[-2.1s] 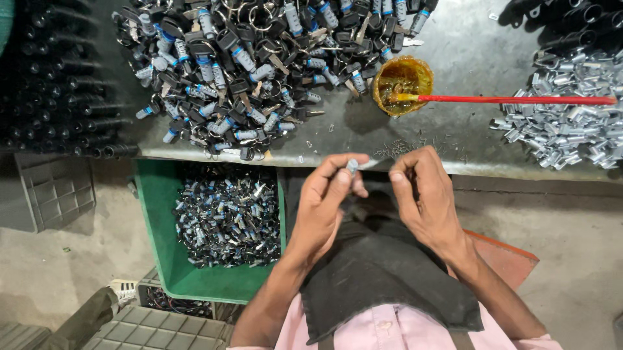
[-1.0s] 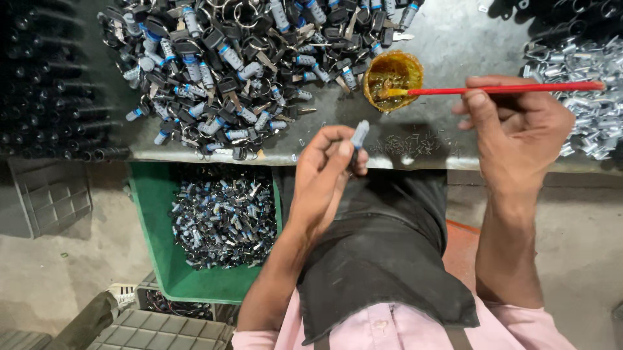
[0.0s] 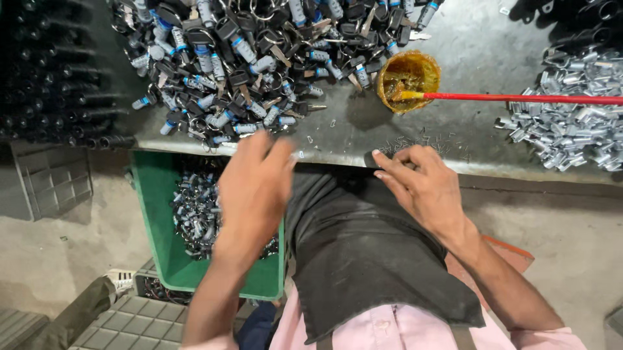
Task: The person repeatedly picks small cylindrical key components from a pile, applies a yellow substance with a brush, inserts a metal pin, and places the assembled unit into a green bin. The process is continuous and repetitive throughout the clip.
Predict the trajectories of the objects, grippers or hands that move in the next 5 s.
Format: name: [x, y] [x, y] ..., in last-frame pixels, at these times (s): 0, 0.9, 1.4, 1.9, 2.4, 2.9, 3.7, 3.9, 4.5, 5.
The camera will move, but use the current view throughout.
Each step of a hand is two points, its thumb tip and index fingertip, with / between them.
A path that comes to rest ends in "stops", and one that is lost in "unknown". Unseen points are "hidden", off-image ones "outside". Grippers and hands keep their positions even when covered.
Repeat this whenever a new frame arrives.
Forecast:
red-handled brush: [511, 98] [511, 98] [511, 98] [511, 98] [526, 122] [519, 85] stops
grey lock cylinder with key: [313, 90] [356, 174] [373, 177] [376, 193] [372, 115] [319, 223] hidden hidden hidden hidden
grey lock cylinder with key: [362, 74] [362, 74] [362, 74] [362, 74] [362, 74] [362, 74] [324, 118] [339, 152] [360, 147] [363, 163]
left hand: [286, 167]/[286, 151] [353, 181]/[359, 166] [366, 184]/[376, 175] [361, 193]/[380, 185] [354, 123]/[368, 121] [321, 223]/[323, 207] [331, 118]/[321, 110] [336, 150]/[350, 148] [366, 146]/[356, 141] [358, 173]/[366, 160]
right hand: [380, 178]/[376, 156] [383, 185]/[388, 181] [381, 186]/[389, 181] [396, 193]/[405, 159] [516, 117]/[515, 110] [436, 149]/[437, 130] [385, 168]/[383, 161] [387, 172]/[386, 164] [391, 162]/[396, 157] [374, 175]/[381, 168]

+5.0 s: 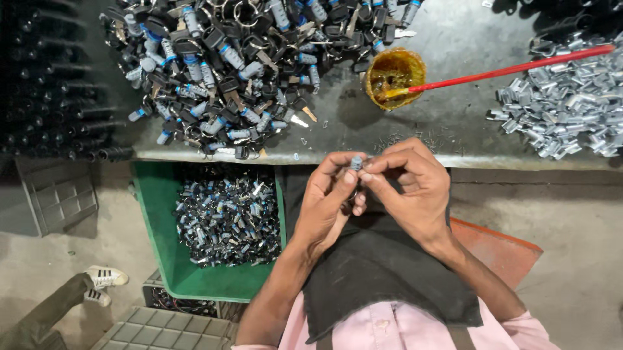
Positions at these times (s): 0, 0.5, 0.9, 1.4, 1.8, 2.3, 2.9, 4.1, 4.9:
red-handled brush: [496, 72] [496, 72] [502, 101] [498, 88] [498, 88] [498, 88] [498, 88] [498, 88] [506, 124]
grey lock cylinder with key: [356, 163] [363, 170] [358, 116] [316, 196] hidden hidden hidden hidden hidden
grey lock cylinder with key: hidden hidden hidden hidden hidden hidden [341, 177] [365, 168] [364, 119]
left hand: [352, 174]/[360, 161] [351, 180]/[364, 166] [344, 123]/[357, 122] [311, 202]/[331, 178] [324, 111]/[298, 105] [331, 92]/[315, 87] [366, 180]/[363, 173] [358, 175]/[372, 163] [346, 128]/[359, 124]
right hand: [368, 174]/[374, 167] [416, 161]/[428, 116] [514, 99]/[510, 92] [439, 152]/[438, 132] [363, 172]/[351, 152] [377, 172]/[379, 164] [382, 183]/[381, 176] [374, 177]/[386, 166] [493, 119]/[491, 114]

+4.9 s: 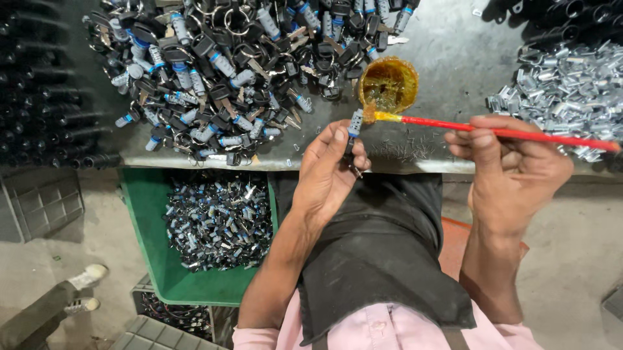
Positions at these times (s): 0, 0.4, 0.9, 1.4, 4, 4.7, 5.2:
red-handled brush: [494, 131] [482, 98] stops
grey lock cylinder with key: [355, 123] [294, 210] hidden hidden hidden hidden hidden
grey lock cylinder with key: [302, 102] [302, 102] [317, 129] [333, 157] hidden hidden hidden
heap of lock cylinders with keys: [241, 66] [241, 66] [241, 66] [241, 66] [241, 66] [246, 9] [253, 13]
left hand: [338, 133]/[351, 129] [289, 213]/[303, 199] [303, 107]/[306, 96] [321, 143]/[342, 154] outside [175, 103]/[112, 80] [190, 99]/[124, 90]
right hand: [482, 126]/[480, 121] [401, 165]/[399, 146] [352, 174]/[342, 149] [379, 174]/[385, 171] [395, 216]/[396, 212] outside [221, 71]/[217, 59]

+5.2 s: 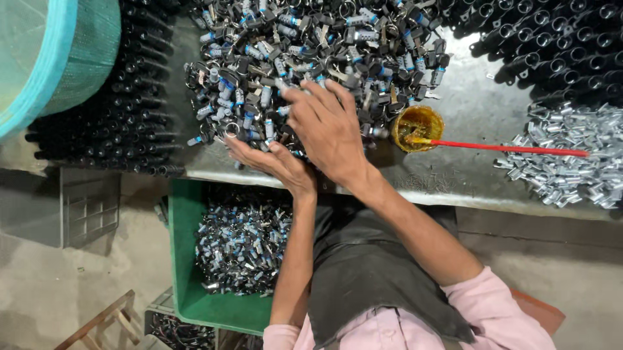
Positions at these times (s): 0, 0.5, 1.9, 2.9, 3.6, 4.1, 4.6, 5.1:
grey lock cylinder with key: hidden hidden [370, 205] [387, 174] [316, 249] hidden hidden hidden
grey lock cylinder with key: hidden hidden [368, 177] [368, 177] [368, 177] [371, 178] [351, 201] [372, 207]
heap of lock cylinders with keys: [311, 73] [313, 74] [309, 110] stops
left hand: [265, 131]/[215, 122] [270, 110]/[273, 88] [362, 212]/[373, 201] [375, 179]/[382, 176] [316, 250]/[320, 239] [369, 186]/[363, 178] [351, 202]/[360, 201] [383, 208]/[379, 207]
right hand: [289, 113]/[289, 104] [326, 158]/[327, 155] [379, 214]/[383, 206] [486, 160]/[493, 156] [462, 183]/[458, 168] [397, 212]/[394, 193] [396, 213]/[395, 204] [391, 224]/[392, 219]

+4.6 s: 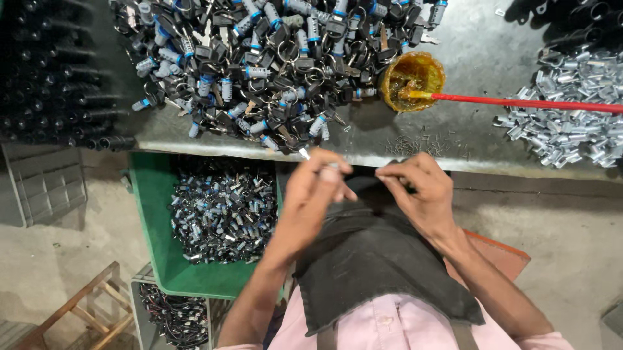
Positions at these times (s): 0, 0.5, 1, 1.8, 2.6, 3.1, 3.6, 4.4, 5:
red-handled brush: [514, 103] [514, 103] [514, 103] [514, 103] [514, 103] [514, 103] [514, 103] [514, 103] [523, 126]
grey lock cylinder with key: [333, 169] [357, 173] [356, 174] [368, 162] [290, 214] hidden hidden hidden hidden
grey lock cylinder with key: [317, 124] [317, 124] [317, 124] [317, 124] [317, 124] [316, 123] [317, 157] [374, 192] [375, 118]
left hand: [334, 169]/[344, 167] [369, 172]/[365, 171] [356, 184]/[362, 165] [356, 176]/[359, 163] [289, 207]/[308, 197] [323, 131]/[310, 125] [307, 151]/[330, 151] [366, 195]/[380, 182] [357, 128]/[369, 125]
right hand: [383, 177]/[383, 167] [378, 189]/[379, 184] [381, 191]/[389, 187] [470, 129]/[497, 103] [427, 167]/[424, 147] [358, 171]/[362, 142] [383, 181]/[384, 173] [380, 204]/[396, 177] [518, 124]/[516, 117]

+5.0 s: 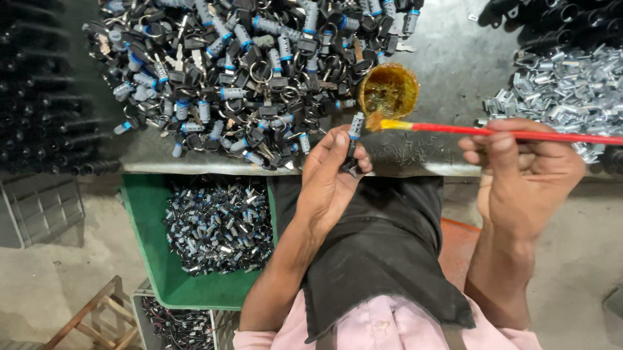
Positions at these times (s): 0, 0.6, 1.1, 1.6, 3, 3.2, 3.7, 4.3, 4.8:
red-handled brush: [496, 132] [484, 98] [484, 98] [484, 98] [484, 98] [484, 109] [497, 136] [476, 111] [476, 111]
grey lock cylinder with key: [305, 143] [305, 143] [318, 157] [331, 171] [354, 180] [350, 136] [352, 135] [280, 250] hidden
left hand: [339, 137]/[352, 132] [243, 227]/[236, 231] [309, 144]/[316, 125] [321, 171]/[339, 163] [346, 195]/[353, 178] [341, 146]/[346, 139] [337, 145]/[351, 139] [275, 253]/[288, 243] [304, 151]/[310, 136]
right hand: [495, 127]/[493, 120] [382, 181]/[378, 158] [364, 178]/[359, 165] [377, 191]/[382, 185] [446, 134]/[480, 99] [472, 110]/[473, 102] [500, 132]/[494, 132] [412, 158]/[408, 139] [360, 178]/[361, 146]

